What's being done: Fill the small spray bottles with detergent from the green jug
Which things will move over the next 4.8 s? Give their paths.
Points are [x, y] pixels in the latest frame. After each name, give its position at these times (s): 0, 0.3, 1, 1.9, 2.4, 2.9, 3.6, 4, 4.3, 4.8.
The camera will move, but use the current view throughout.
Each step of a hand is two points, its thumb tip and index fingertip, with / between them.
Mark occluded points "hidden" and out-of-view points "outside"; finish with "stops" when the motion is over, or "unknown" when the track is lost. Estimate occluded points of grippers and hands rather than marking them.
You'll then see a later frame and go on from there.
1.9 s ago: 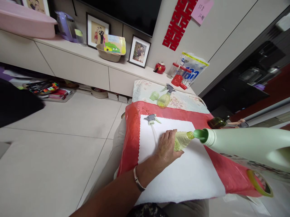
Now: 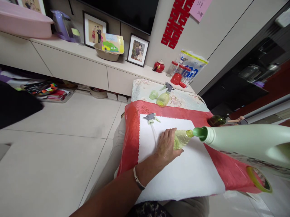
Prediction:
pale green detergent jug: hidden hidden [251, 147] [218, 127] [224, 131] stops
grey and green trigger spray head: [151, 118] [151, 118] [151, 118] [151, 118] [151, 118] [151, 117] [151, 109] [161, 88] [182, 87] [196, 99]
left hand: [182, 151]/[178, 130] [182, 151]/[177, 129] [180, 150]/[173, 128] [178, 138]/[175, 127] [165, 126]/[163, 119] [154, 120]/[152, 120] [156, 117]/[151, 115] [179, 97]/[177, 94] [208, 101]/[200, 93] [222, 113]/[215, 102]

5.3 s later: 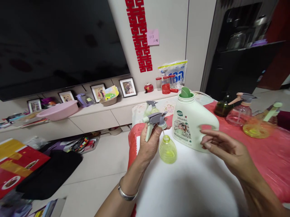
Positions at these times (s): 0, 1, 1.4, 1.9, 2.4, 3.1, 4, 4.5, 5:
small yellow-green spray bottle body: [168, 151] [169, 154] [169, 155] [170, 156] stops
grey and green trigger spray head: [155, 120] [162, 135] [162, 138] [163, 141] [164, 140] [164, 138] stops
left hand: [162, 126]/[161, 117] [166, 141]/[165, 134] [164, 143]/[162, 137] [166, 146]/[165, 138] [165, 142]/[165, 136] [163, 141]/[165, 138] [163, 141]/[164, 140] stops
right hand: [206, 143]/[202, 132] [175, 146]/[171, 140] [172, 147]/[169, 141] [171, 145]/[168, 141] [170, 142]/[165, 141] [169, 143]/[165, 140] [170, 143]/[165, 136] [169, 146]/[167, 140] [170, 145]/[167, 138]

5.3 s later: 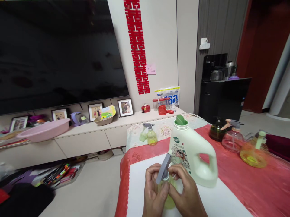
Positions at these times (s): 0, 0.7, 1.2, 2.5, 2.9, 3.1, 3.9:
left hand: [166, 180]/[161, 170] [162, 176]/[159, 168] [161, 174]/[161, 165] [162, 173]/[164, 170] [163, 177]/[161, 171] stops
right hand: [170, 180]/[168, 173] [168, 177]/[165, 170] [167, 179]/[165, 171] [168, 175]/[164, 168] [167, 178]/[166, 172] [169, 176]/[164, 170] [169, 176]/[164, 173]

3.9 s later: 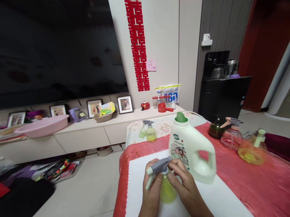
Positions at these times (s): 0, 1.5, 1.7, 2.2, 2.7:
small yellow-green spray bottle body: [167, 190] [168, 191] [167, 192] [168, 192] [165, 185]
grey and green trigger spray head: [160, 167] [163, 164] [163, 165] [164, 164] [162, 161]
left hand: [161, 172]/[158, 162] [160, 172]/[161, 172] [160, 172]/[161, 172] [161, 172]/[162, 172] [157, 171]/[161, 169]
right hand: [168, 172]/[163, 170] [167, 174]/[162, 168] [167, 175]/[163, 169] [168, 175]/[165, 167] [165, 194]/[162, 166]

